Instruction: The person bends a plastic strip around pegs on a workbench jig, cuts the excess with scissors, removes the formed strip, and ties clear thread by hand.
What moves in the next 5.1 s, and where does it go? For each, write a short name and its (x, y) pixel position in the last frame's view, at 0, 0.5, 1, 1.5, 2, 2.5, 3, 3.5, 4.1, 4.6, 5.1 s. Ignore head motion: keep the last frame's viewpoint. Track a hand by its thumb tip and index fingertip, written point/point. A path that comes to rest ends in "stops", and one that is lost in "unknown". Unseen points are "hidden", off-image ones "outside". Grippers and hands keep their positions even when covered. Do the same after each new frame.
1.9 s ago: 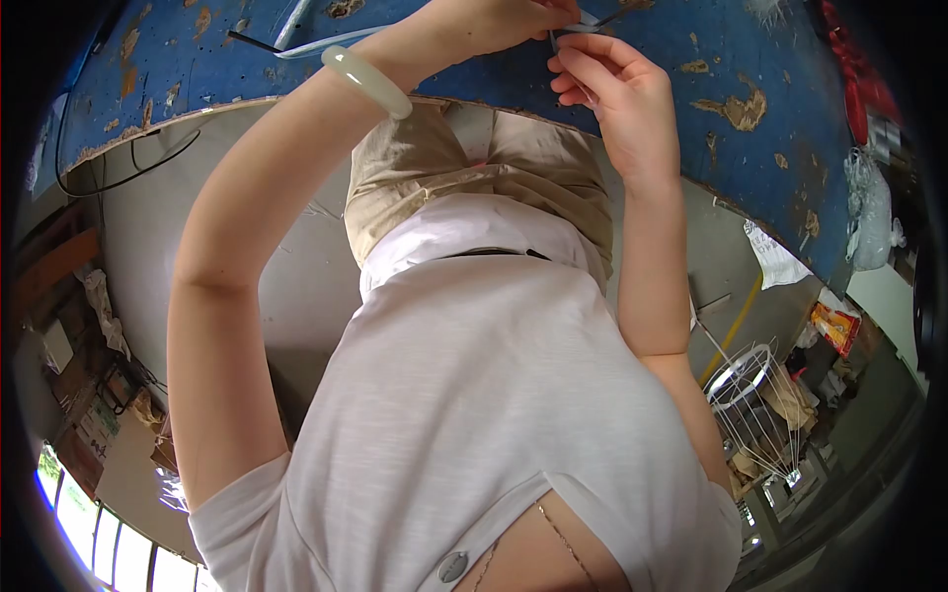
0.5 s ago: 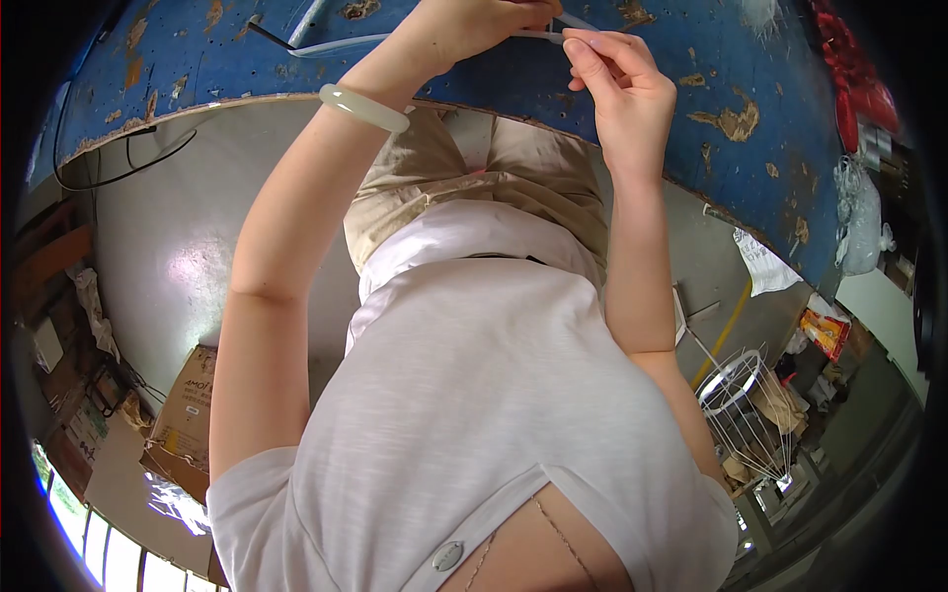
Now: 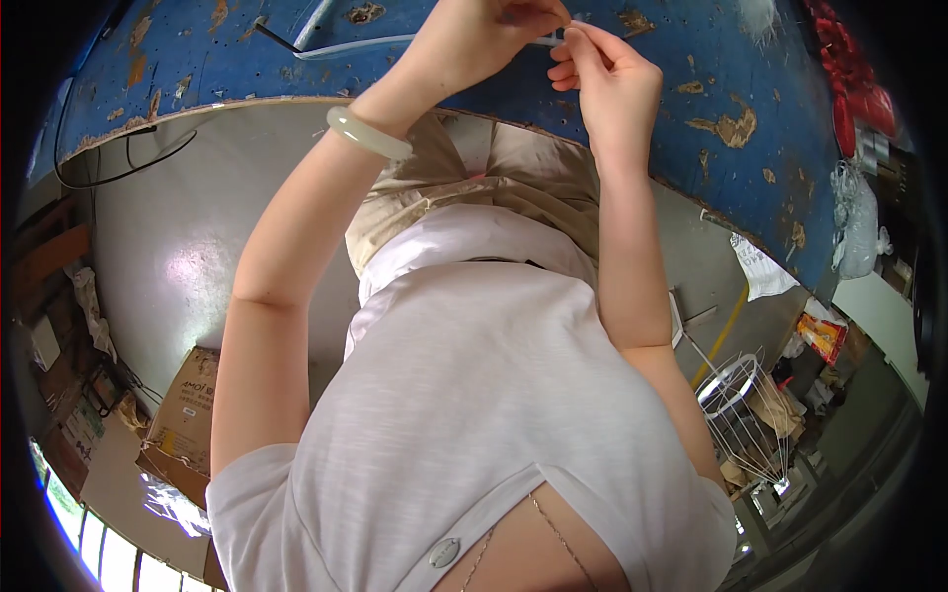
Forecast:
short white ribbon tie: (563, 31) (585, 30) (590, 33) (572, 34) (576, 41) (572, 49) (580, 38) (587, 35) (591, 37) (588, 51) (601, 60)
left hand: (553, 18)/(561, 15) (559, 31)/(580, 17) (569, 25)/(580, 16) (562, 26)/(568, 23) (583, 41)/(586, 12) (578, 34)/(584, 7) (576, 30)/(576, 12) (582, 33)/(610, 31) (584, 39)/(592, 35) (572, 22)/(571, 22) (548, 28)/(566, 26)
right hand: (571, 33)/(562, 30) (564, 37)/(556, 41) (572, 35)/(558, 41) (580, 34)/(569, 33) (589, 48)/(583, 38) (581, 50)/(584, 41) (583, 47)/(590, 40) (589, 48)/(596, 43) (591, 46)/(597, 40) (593, 67)/(602, 78) (616, 83)/(624, 94)

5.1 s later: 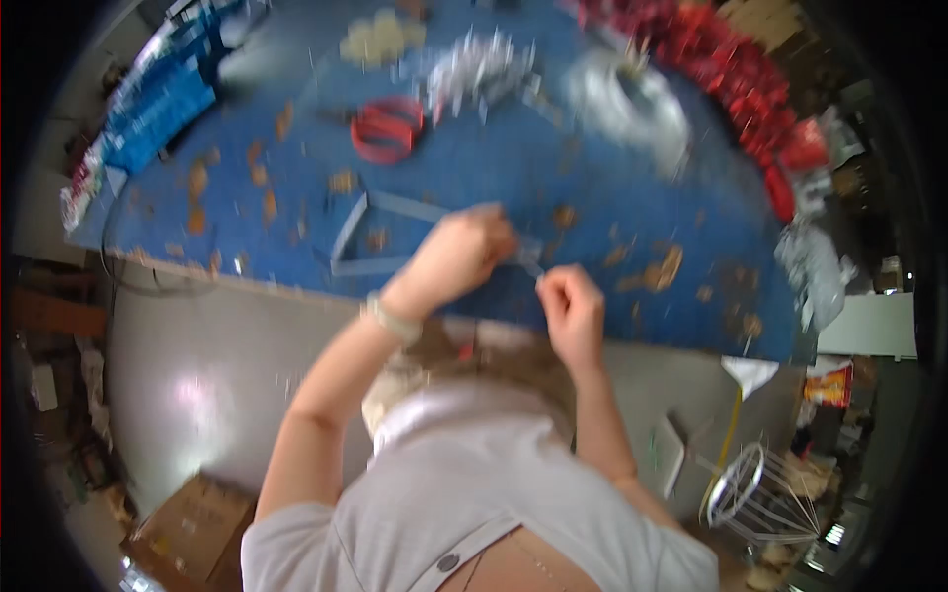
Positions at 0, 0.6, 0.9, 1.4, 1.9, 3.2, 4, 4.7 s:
left hand: (496, 252)/(508, 248) (507, 242)/(509, 238) (480, 224)/(483, 221) (524, 256)/(519, 253) (526, 249)/(526, 247) (520, 260)/(524, 253) stops
right hand: (546, 282)/(552, 289) (529, 266)/(529, 271) (526, 269)/(527, 273) (519, 283)/(523, 281) (526, 277)/(530, 278) (525, 260)/(527, 249) (534, 257)/(530, 247) (537, 259)/(536, 248)

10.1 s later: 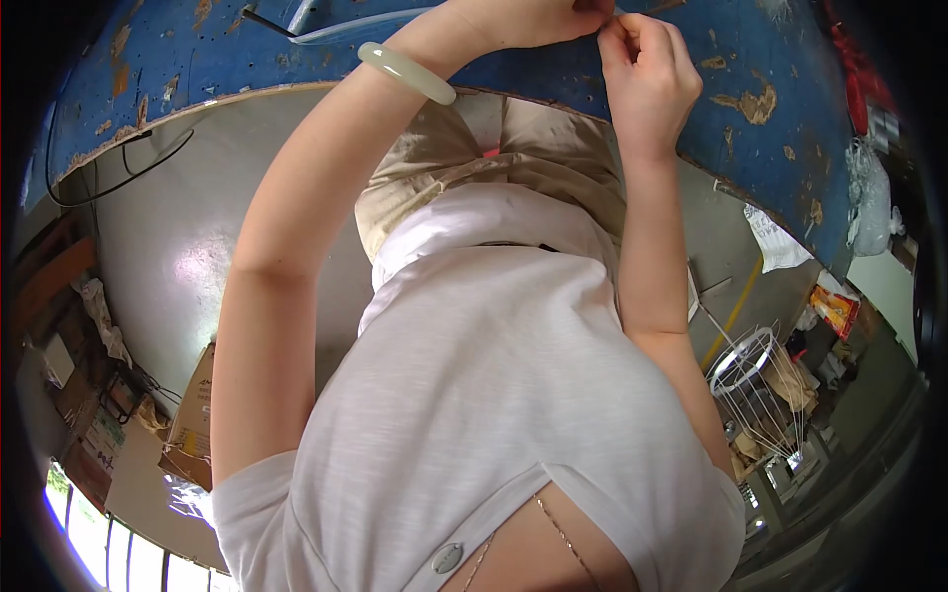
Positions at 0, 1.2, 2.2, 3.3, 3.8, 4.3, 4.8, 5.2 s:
left hand: (605, 10)/(603, 7) outside (603, 5)/outside (609, 4)/outside (605, 5)/outside (599, 4)/(605, 2) (611, 12)/outside (610, 9)/(606, 5)
right hand: (614, 25)/(621, 24) (616, 32)/(627, 33) (615, 25)/(624, 13) (608, 18)/(611, 5) (601, 15)/(605, 11) (611, 17)/(608, 9) stops

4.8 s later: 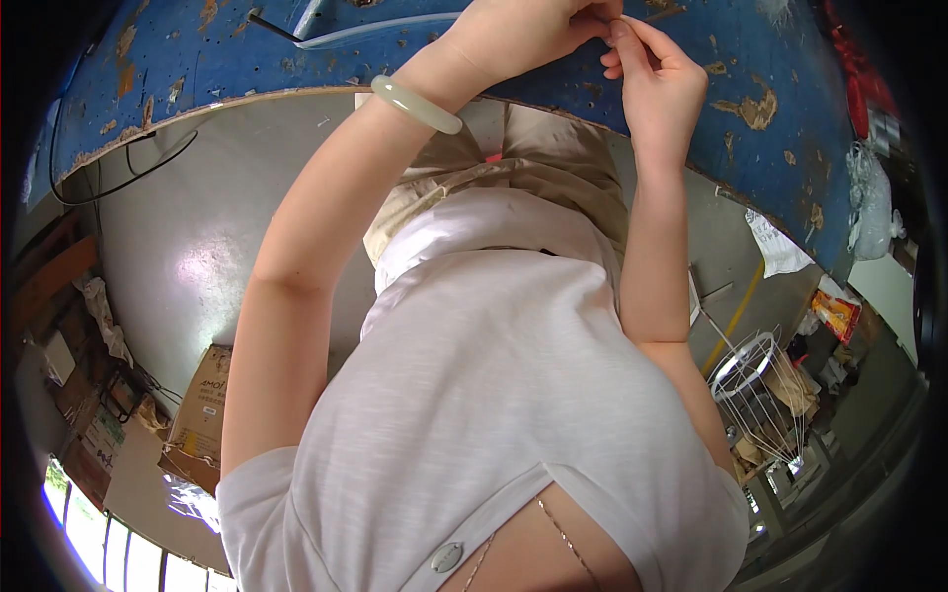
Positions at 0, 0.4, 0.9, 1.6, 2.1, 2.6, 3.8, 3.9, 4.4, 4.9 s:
left hand: (612, 19)/(613, 7) (611, 16)/(607, 12) (614, 12)/(609, 7) (615, 16)/(613, 12) (615, 22)/(614, 17) (600, 23)/(596, 19) outside outside outside outside
right hand: (618, 24)/(613, 18) (624, 28)/(615, 14) (617, 34)/(630, 27) (617, 38)/(628, 36) (621, 39)/(630, 35) (621, 36)/(625, 32) (604, 48)/(612, 53) (603, 53)/(610, 59) (601, 51)/(609, 58) (595, 41)/(608, 56)

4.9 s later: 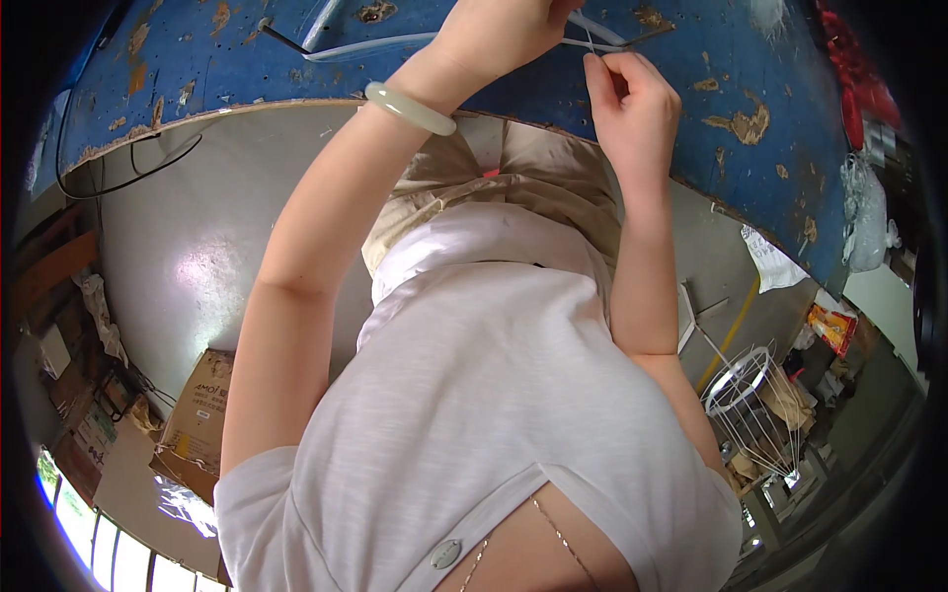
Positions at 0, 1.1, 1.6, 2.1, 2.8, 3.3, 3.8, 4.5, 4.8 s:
red-handled scissors: hidden hidden outside outside outside outside outside (483, 14) (466, 17)
short white ribbon tie: (588, 36) (605, 53) (605, 53) (605, 53) (605, 53) (605, 53) (605, 53) hidden hidden
translucent plastic strip: (385, 41) (385, 41) (385, 41) (385, 41) (418, 47) (472, 35) (470, 31) (425, 28) (407, 32)
left hand: outside (599, 44)/(593, 38) (663, 180)/(649, 141) (311, 122)/(312, 113) (328, 30)/(306, 34) (330, 21)/(317, 30) (324, 22)/(319, 25) (327, 20)/(318, 30) (322, 11)/(309, 12)
right hand: (588, 59)/(601, 74) (690, 213)/(665, 219) (630, 278)/(626, 273) (551, 64)/(503, 72) outside outside unknown

